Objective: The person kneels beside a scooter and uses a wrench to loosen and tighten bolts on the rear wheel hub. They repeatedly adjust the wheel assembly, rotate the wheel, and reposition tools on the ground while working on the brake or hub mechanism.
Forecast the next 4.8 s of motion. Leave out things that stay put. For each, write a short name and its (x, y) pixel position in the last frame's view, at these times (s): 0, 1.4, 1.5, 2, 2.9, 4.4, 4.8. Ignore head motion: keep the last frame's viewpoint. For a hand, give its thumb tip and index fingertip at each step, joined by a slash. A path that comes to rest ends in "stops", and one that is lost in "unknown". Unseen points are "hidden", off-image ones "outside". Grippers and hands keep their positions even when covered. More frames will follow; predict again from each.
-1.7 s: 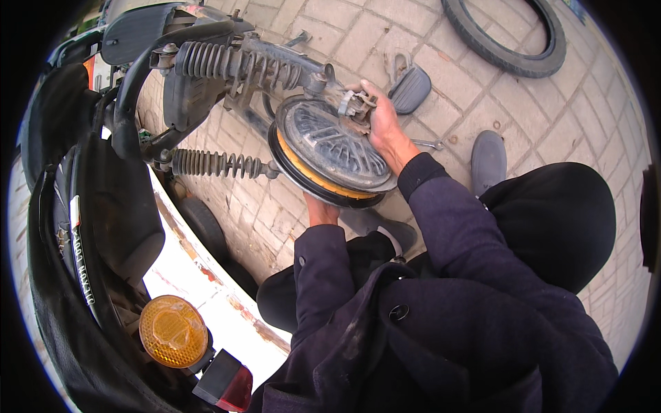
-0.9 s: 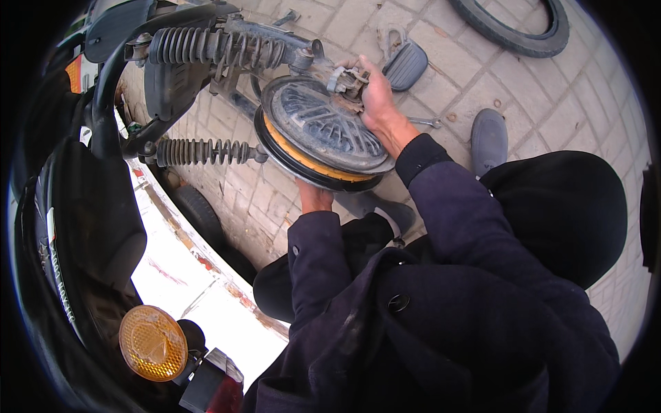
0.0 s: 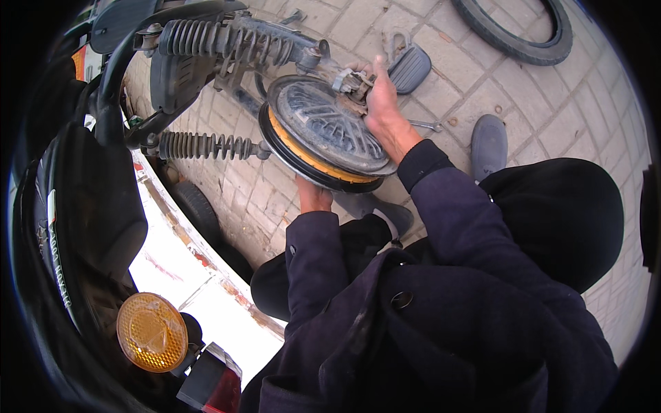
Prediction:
left hand: (303, 152)/(311, 143) (299, 149)/(313, 140) (299, 151)/(313, 142) (298, 157)/(312, 148) (302, 152)/(314, 143) (293, 154)/(311, 156) (302, 161)/(320, 167)
right hand: (380, 56)/(348, 68) (364, 56)/(342, 70) (367, 57)/(346, 71) (373, 57)/(349, 72) (366, 53)/(337, 65) (356, 60)/(343, 64) (358, 62)/(346, 66)

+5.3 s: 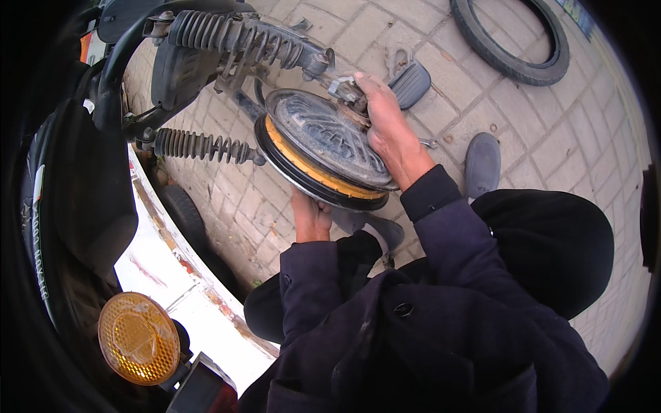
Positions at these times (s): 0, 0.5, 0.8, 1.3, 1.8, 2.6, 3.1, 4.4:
wheel hub motor with yellow rim band: (326, 149) (328, 150) (328, 150) (326, 147) (329, 146) (328, 141) (326, 135) (354, 154)
small metal axle bracket: (346, 90) (350, 91) (349, 90) (347, 91) (351, 93) (353, 91) (357, 86) (388, 113)
left hand: (294, 171)/(312, 177) (295, 174)/(313, 184) (299, 172)/(317, 177) (291, 171)/(310, 181) (294, 167)/(313, 171) (290, 163)/(306, 169) (292, 156)/(307, 160) (326, 179)/(341, 185)
right hand: (359, 74)/(345, 77) (360, 75)/(349, 75) (360, 74)/(348, 72) (362, 74)/(345, 71) (368, 76)/(352, 74) (369, 104)/(358, 109) (369, 145)/(386, 137) (344, 191)/(359, 165)

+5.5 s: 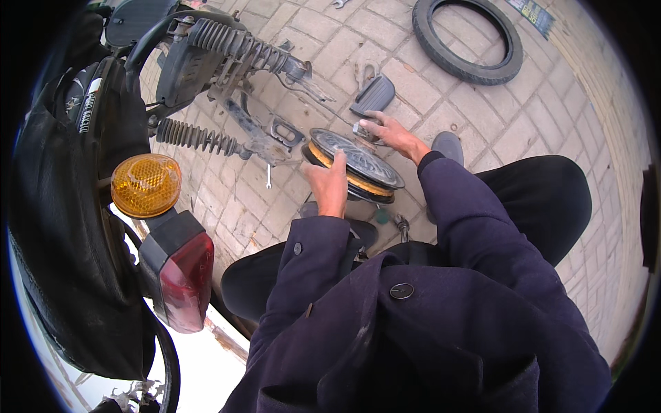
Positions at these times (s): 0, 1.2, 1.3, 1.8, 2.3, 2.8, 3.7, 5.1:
small metal axle bracket: (365, 129) (376, 131) (380, 125) (376, 128) (399, 122) (411, 126) (409, 125) (424, 79)
left hand: (340, 152)/(318, 155) (336, 148)/(313, 145) (340, 145)/(317, 144) (335, 149)/(316, 143) (338, 145)/(315, 144) (336, 144)/(314, 141) (338, 142)/(318, 145) (314, 176)/(325, 178)
right hand: (361, 123)/(367, 116) (378, 129)/(371, 123) (379, 127)/(372, 122) (381, 130)/(370, 123) (392, 122)/(392, 115) (415, 129)/(414, 121) (420, 118)/(419, 117) (381, 119)/(384, 126)

